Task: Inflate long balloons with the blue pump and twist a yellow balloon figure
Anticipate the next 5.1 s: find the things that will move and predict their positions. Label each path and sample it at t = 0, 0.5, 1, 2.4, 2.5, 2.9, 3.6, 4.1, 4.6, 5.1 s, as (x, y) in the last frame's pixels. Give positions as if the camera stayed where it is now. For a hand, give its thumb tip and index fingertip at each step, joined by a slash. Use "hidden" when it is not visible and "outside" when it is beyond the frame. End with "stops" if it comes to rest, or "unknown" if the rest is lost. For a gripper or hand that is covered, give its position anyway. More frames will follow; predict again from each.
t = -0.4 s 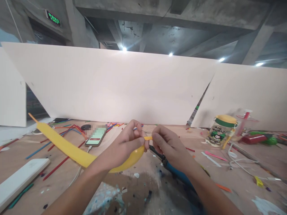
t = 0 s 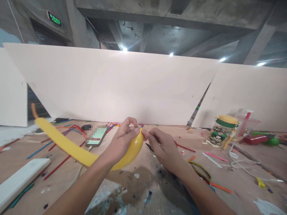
long yellow balloon: (87, 159) (70, 142) (66, 159) (80, 167) (77, 161) (84, 157) (114, 136) (117, 136) (109, 147) (98, 156)
left hand: (141, 128)/(137, 127) (143, 135)/(145, 134) (141, 130)/(147, 127) (143, 144)/(157, 126) (143, 147)/(155, 124) (149, 163)/(155, 125) (154, 174)/(153, 125) (158, 161)/(150, 121) (158, 162)/(153, 123) (156, 162)/(169, 136)
right hand: (148, 134)/(146, 140) (147, 138)/(146, 144) (148, 131)/(152, 126) (149, 133)/(146, 139) (150, 132)/(147, 136) (156, 133)/(151, 133) (162, 131)/(161, 136) (156, 133)/(153, 137) (156, 127)/(154, 129) (160, 124)/(162, 126)

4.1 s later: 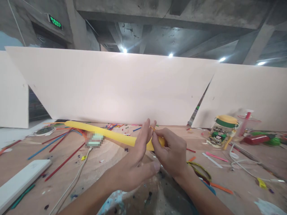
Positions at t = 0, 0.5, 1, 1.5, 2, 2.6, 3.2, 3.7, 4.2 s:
long yellow balloon: (117, 137) (108, 148) (98, 157) (98, 150) (73, 152) (64, 136) (77, 86) (114, 87) (129, 77)
left hand: (157, 161)/(149, 121) (157, 162)/(152, 124) (155, 162)/(168, 136) (157, 159)/(156, 131) (137, 140)/(141, 127) (135, 141)/(139, 127) (126, 122)/(128, 121) (141, 123)/(137, 123) (140, 122)/(139, 126)
right hand: (155, 134)/(152, 138) (154, 128)/(153, 130) (159, 124)/(161, 127) (166, 126)/(165, 127) (169, 120)/(167, 123) (157, 131)/(156, 126) (155, 136)/(151, 130) (156, 108)/(153, 114) (145, 115)/(145, 122)

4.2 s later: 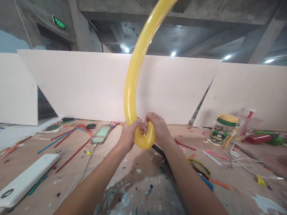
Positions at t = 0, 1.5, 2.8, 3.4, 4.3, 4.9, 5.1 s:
long yellow balloon: (132, 78) (142, 81) (103, 84) (126, 78) (156, 77) (164, 102) (163, 102)
left hand: (142, 119)/(141, 123) (145, 125)/(143, 130) (128, 115)/(127, 120) (138, 119)/(136, 123) (148, 131)/(148, 124) (140, 134)/(141, 134) (146, 142)/(146, 139)
right hand: (147, 113)/(147, 120) (147, 113)/(148, 117) (158, 110)/(158, 114) (152, 111)/(152, 115) (151, 110)/(144, 113) (141, 119)/(143, 122) (143, 124)/(144, 124)

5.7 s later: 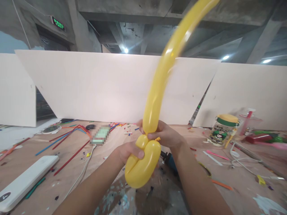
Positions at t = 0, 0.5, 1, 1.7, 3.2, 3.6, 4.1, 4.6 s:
long yellow balloon: (158, 90) (157, 92) (162, 103) (147, 94) (142, 90) (147, 91) (152, 96) (160, 103)
left hand: (142, 157)/(163, 154) (150, 151)/(156, 145) (137, 138)/(138, 135) (147, 147)/(147, 143) (143, 153)/(159, 151) (150, 156)/(155, 143) (154, 152)/(156, 144) (153, 138)/(159, 132)
right hand: (148, 138)/(140, 125) (142, 122)/(142, 126) (141, 119)/(144, 122) (143, 128)/(142, 121) (146, 116)/(140, 125) (149, 115)/(141, 124) (150, 115)/(147, 118) (159, 113)/(157, 113)

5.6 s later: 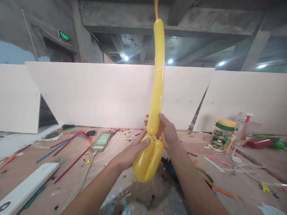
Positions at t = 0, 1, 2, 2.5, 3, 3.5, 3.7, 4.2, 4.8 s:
long yellow balloon: (156, 102) (161, 102) (153, 103) (159, 109) (166, 115) (149, 133) (152, 129) (167, 133) (145, 135)
left hand: (151, 138)/(152, 127) (141, 129)/(148, 122) (137, 134)/(139, 118) (140, 146)/(147, 136) (134, 158)/(136, 144) (143, 145)/(147, 133) (145, 141)/(150, 130) (137, 124)/(135, 119) (136, 126)/(135, 120)
right hand: (159, 113)/(155, 116) (161, 111)/(156, 112) (155, 126)/(154, 125) (145, 139)/(141, 141) (144, 142)/(139, 143) (152, 125)/(152, 127) (158, 121)/(157, 123) (142, 133)/(135, 133) (139, 131)/(135, 133)

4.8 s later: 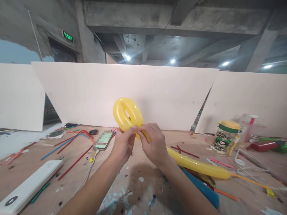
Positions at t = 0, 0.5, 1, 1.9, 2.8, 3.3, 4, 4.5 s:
long yellow balloon: (148, 135) (149, 148) (147, 142) (145, 138) (148, 153) (147, 154) (148, 157) (146, 157)
left hand: (138, 126)/(137, 120) (139, 129)/(141, 124) (141, 127)/(137, 122) (139, 126)/(135, 121) (140, 130)/(140, 126) (139, 130)/(134, 122) (139, 139)/(140, 136) (138, 139)/(140, 141)
right hand: (141, 132)/(138, 134) (143, 127)/(144, 128) (144, 127)/(143, 129) (148, 127)/(145, 127) (142, 126)/(143, 129) (143, 130)/(139, 129) (144, 133)/(138, 134) (141, 134)/(136, 134)

